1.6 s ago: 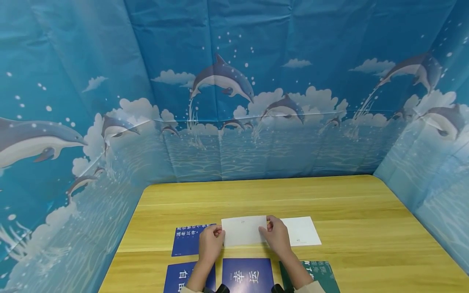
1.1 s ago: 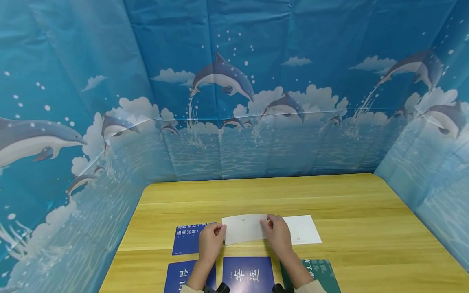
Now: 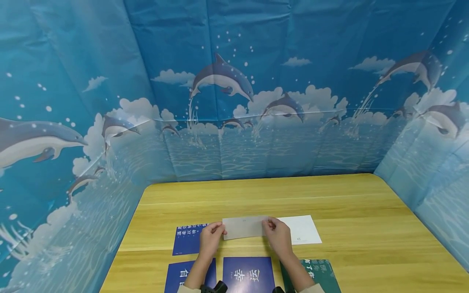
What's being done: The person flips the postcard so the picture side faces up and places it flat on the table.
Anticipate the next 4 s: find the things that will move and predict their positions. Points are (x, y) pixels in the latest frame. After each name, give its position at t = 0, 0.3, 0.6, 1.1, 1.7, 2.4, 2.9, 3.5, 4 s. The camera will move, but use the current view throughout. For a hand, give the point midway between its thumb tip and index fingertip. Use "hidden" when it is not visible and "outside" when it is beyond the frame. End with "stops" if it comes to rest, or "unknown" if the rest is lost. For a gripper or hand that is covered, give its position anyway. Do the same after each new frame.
left hand: (231, 225) (231, 226) (231, 227) (230, 231) (231, 236) (233, 236) stops
right hand: (272, 221) (271, 221) (271, 222) (275, 224) (275, 230) (272, 236) stops

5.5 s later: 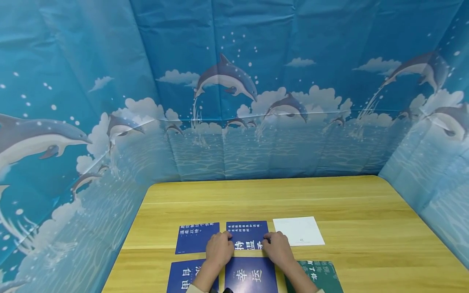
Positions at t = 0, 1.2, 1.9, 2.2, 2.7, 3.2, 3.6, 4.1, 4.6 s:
left hand: (238, 239) (281, 229) (283, 236) (282, 235) (283, 237) (285, 232) (286, 230) (287, 225) (289, 222)
right hand: (271, 239) (320, 227) (330, 224) (328, 225) (329, 231) (330, 232) (330, 228) (329, 223) (330, 222)

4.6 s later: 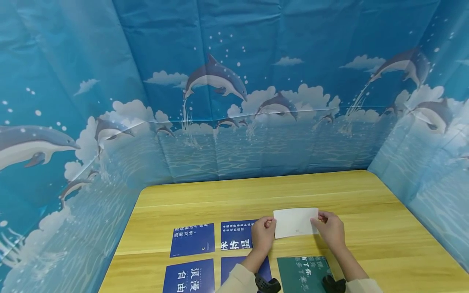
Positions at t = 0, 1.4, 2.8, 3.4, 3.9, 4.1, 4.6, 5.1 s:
blue postcard with white back: (296, 222) (294, 225) (296, 232) stops
left hand: (282, 219) (280, 225) (282, 231) (284, 235) (280, 239) stops
right hand: (322, 217) (323, 217) (326, 225) (326, 231) (325, 233) stops

